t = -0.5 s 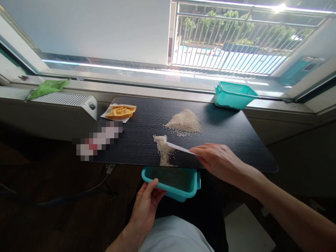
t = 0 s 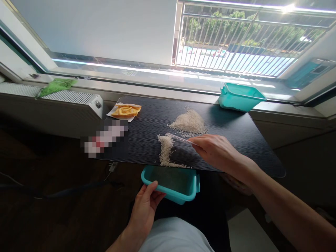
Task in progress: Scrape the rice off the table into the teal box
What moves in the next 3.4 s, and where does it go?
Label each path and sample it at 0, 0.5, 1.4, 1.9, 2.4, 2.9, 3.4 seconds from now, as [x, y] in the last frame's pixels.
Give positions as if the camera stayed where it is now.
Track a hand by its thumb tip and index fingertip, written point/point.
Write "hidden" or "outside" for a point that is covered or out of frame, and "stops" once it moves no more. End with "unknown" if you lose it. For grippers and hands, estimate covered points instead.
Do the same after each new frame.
teal plastic box: [171, 183] [168, 183] [155, 181] [164, 187] [176, 185] [176, 183] [178, 186]
white slotted scraper: [180, 139] [177, 154] [155, 138] [169, 174] [194, 118] [184, 122] [178, 139]
white rice: [166, 149] [162, 153] [157, 152] [188, 123] [191, 124] [188, 125] [183, 141]
left hand: [157, 182]/[155, 182] [156, 181]/[153, 181] [144, 183]/[140, 184] [151, 186]/[150, 184] [161, 183]/[160, 183] [162, 180]/[160, 181] [163, 183]/[162, 184]
right hand: [195, 143]/[192, 149] [195, 161]/[192, 167] [170, 142]/[169, 146] [190, 176]/[185, 180] [208, 118]/[204, 119] [197, 123]/[192, 125] [197, 140]/[194, 146]

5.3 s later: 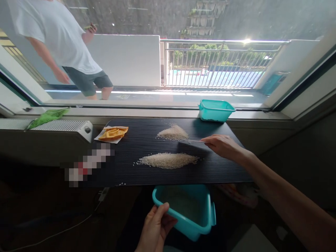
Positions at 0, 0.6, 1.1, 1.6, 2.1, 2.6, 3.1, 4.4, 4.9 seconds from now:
teal plastic box: [184, 209] [199, 209] [200, 210] [193, 210] [188, 208] [184, 206] [179, 206] [163, 202] [164, 204]
white slotted scraper: hidden hidden [209, 183] [200, 158] [201, 188] [193, 167] [185, 149] [171, 152] [171, 194]
white rice: [167, 160] [167, 160] [166, 162] [166, 162] [164, 162] [163, 161] [162, 162] [157, 162] [151, 164]
left hand: [168, 202]/[165, 207] [182, 200]/[181, 204] [183, 201]/[182, 202] [177, 202]/[175, 204] [172, 201]/[171, 202] [170, 200]/[168, 202] [165, 200]/[163, 202] [151, 201]/[148, 202] [150, 201]/[148, 201]

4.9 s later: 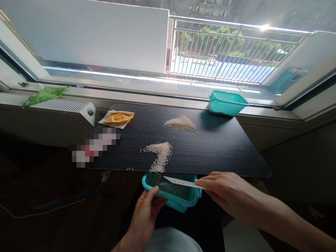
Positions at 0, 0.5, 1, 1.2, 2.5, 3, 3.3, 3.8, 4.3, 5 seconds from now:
teal plastic box: [171, 190] [165, 190] [162, 191] [156, 191] [152, 193] [158, 193] [162, 193] [169, 192] [169, 197] [172, 196]
white slotted scraper: [182, 183] [169, 144] [169, 171] [158, 137] [152, 174] [188, 116] [180, 117] [170, 138] [166, 127] [147, 144]
white rice: [161, 153] [159, 153] [147, 156] [148, 156] [148, 156] [183, 125] [182, 125] [175, 142] [173, 153] [179, 152]
left hand: [158, 187]/[156, 186] [151, 188]/[149, 189] [148, 190]/[146, 189] [142, 192]/[140, 193] [138, 193]/[135, 191] unknown
right hand: [204, 184]/[200, 194] [185, 148]/[182, 153] [189, 173]/[184, 181] [172, 139]/[171, 144] [174, 173]/[166, 177] [197, 116]/[196, 119] [189, 117]/[188, 120] [188, 138]/[186, 145] [180, 129]/[178, 134] [163, 149]/[160, 151]

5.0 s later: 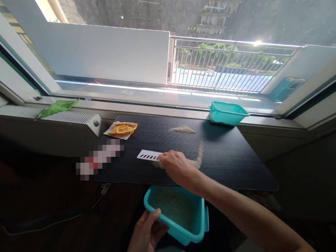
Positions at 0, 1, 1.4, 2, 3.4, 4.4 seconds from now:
teal plastic box: [175, 212] [203, 213] [206, 217] [206, 218] [196, 214] [191, 212]
white slotted scraper: [150, 155] [206, 165] [208, 158] [220, 190] [207, 160] hidden
white rice: [181, 164] [172, 164] [177, 166] [174, 165] [170, 165] [170, 165]
left hand: [162, 208]/[157, 211] [186, 205]/[183, 207] [189, 209]/[186, 212] [190, 210]/[187, 210] [179, 209]/[179, 209] [175, 209]/[173, 209]
right hand: [166, 161]/[162, 163] [226, 175]/[220, 178] [229, 166]/[222, 169] [245, 206]/[237, 211] [227, 169]/[223, 175] unknown

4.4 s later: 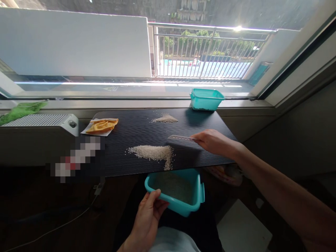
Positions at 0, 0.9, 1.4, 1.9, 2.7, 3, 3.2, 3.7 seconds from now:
teal plastic box: [174, 190] [169, 190] [166, 188] [165, 189] [165, 189] [163, 190] stops
white slotted scraper: hidden [178, 145] [176, 157] [172, 138] [172, 169] [168, 140] [168, 149] [171, 158]
white rice: [153, 153] [152, 153] [150, 153] [151, 153] [147, 153] stops
left hand: [160, 191]/[158, 191] [155, 189]/[152, 189] [152, 189]/[149, 188] [152, 189]/[149, 190] [150, 189]/[148, 187] [149, 190]/[146, 190] stops

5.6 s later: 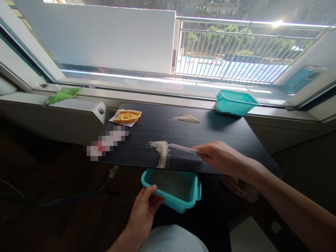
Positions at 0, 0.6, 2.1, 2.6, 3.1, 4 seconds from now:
teal plastic box: [171, 189] [162, 188] [155, 188] [178, 190] [183, 191] [193, 194]
white slotted scraper: [183, 148] [168, 158] [159, 146] [188, 105] [186, 116] [183, 142]
white rice: [162, 150] [157, 155] [186, 118] [186, 118] [187, 128] [187, 152]
left hand: [155, 187]/[153, 187] [147, 189]/[144, 189] [141, 190]/[137, 191] [163, 184]/[159, 187] unknown
right hand: [196, 148]/[195, 156] [187, 165]/[183, 171] [177, 153]/[174, 158] [197, 107]/[194, 110] unknown

